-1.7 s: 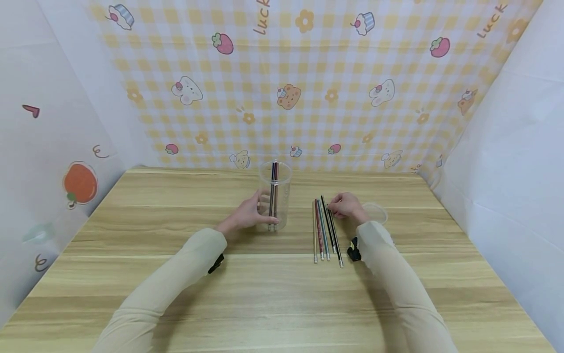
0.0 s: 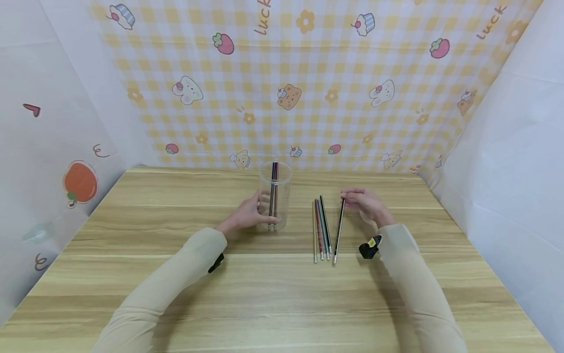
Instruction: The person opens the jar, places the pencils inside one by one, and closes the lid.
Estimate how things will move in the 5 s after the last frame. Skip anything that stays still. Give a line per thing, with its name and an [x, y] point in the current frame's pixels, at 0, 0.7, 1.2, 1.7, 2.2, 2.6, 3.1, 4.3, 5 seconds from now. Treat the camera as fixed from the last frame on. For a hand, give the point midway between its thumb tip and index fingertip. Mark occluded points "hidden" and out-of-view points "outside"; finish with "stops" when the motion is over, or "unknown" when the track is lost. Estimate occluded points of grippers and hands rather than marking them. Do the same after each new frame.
black pencil: [339, 230] [335, 216] [332, 205] [331, 190] [331, 170] [331, 151] [322, 142] [280, 183] [274, 195]
right hand: [340, 195] [342, 181] [343, 170] [346, 154] [352, 134] [361, 114] [357, 108] [288, 153] [274, 165]

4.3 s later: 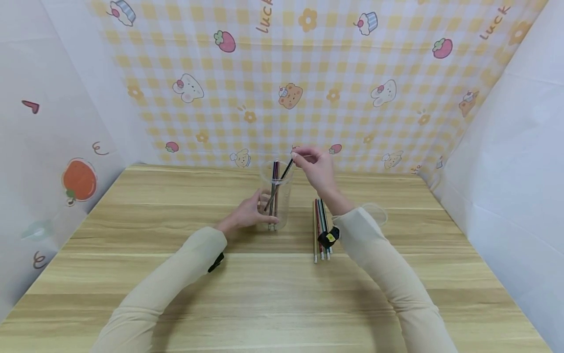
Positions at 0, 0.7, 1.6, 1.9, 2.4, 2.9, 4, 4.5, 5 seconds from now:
black pencil: [280, 182] [275, 194] [270, 193] stops
black and gold pencil: [325, 220] [325, 220] [325, 220] [325, 220] [325, 220] [325, 220] [327, 225] [330, 228] [334, 230]
right hand: [289, 152] [275, 164] [300, 150] [313, 155] [321, 178] [323, 191] [321, 200] [322, 203] [324, 205]

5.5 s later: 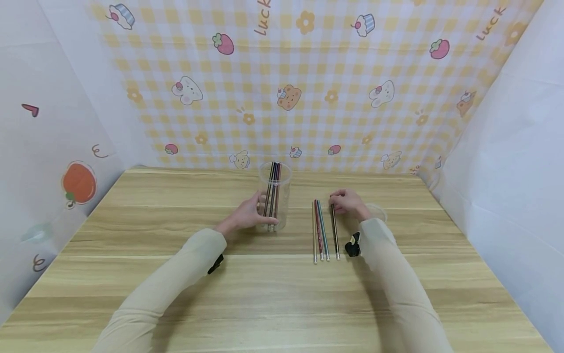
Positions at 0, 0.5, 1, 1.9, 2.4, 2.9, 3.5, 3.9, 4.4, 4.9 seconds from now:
black and gold pencil: [335, 228] [337, 219] [337, 199] [329, 183] [321, 164] [310, 147] [290, 170] [277, 191] [274, 195] [274, 196]
right hand: [329, 199] [334, 188] [342, 168] [340, 149] [339, 130] [340, 122] [304, 139] [282, 156] [274, 163] [273, 166]

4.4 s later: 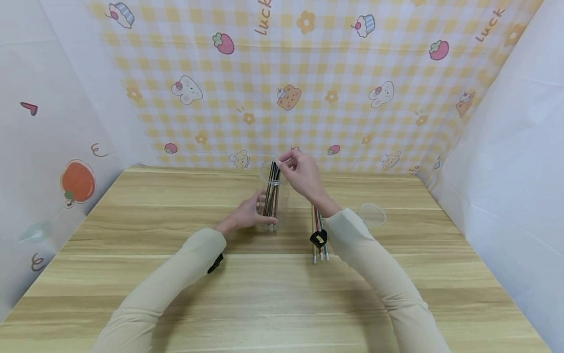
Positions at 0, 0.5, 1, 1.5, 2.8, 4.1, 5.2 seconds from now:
right hand: [274, 163] [273, 166] [278, 163] [299, 156] [316, 200] [321, 208] [334, 182]

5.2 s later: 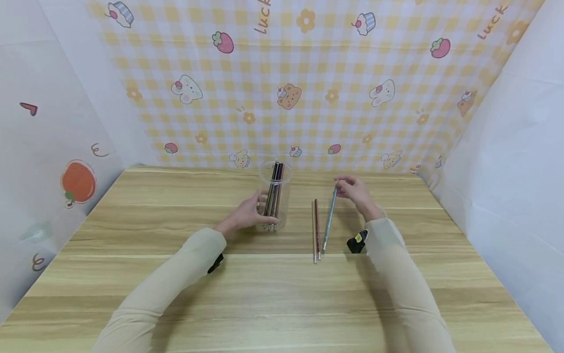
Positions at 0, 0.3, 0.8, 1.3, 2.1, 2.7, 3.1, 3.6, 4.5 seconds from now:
teal pencil: [330, 218] [331, 207] [331, 181] [331, 159] [295, 155] [277, 186] [275, 195] stops
right hand: [335, 181] [338, 173] [349, 149] [361, 127] [320, 130] [286, 153] [280, 161] [280, 161] [275, 167]

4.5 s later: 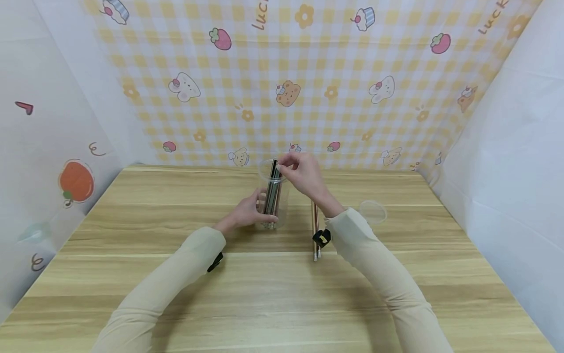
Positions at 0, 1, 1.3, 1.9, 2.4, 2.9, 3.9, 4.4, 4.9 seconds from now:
red pencil: [316, 227] [316, 227] [316, 227] [316, 227] [318, 228] [318, 229] [324, 228] [327, 213] [325, 192]
right hand: [274, 165] [312, 166] [314, 182] [317, 195] [315, 201] [313, 201] [319, 197] [328, 181] [335, 158]

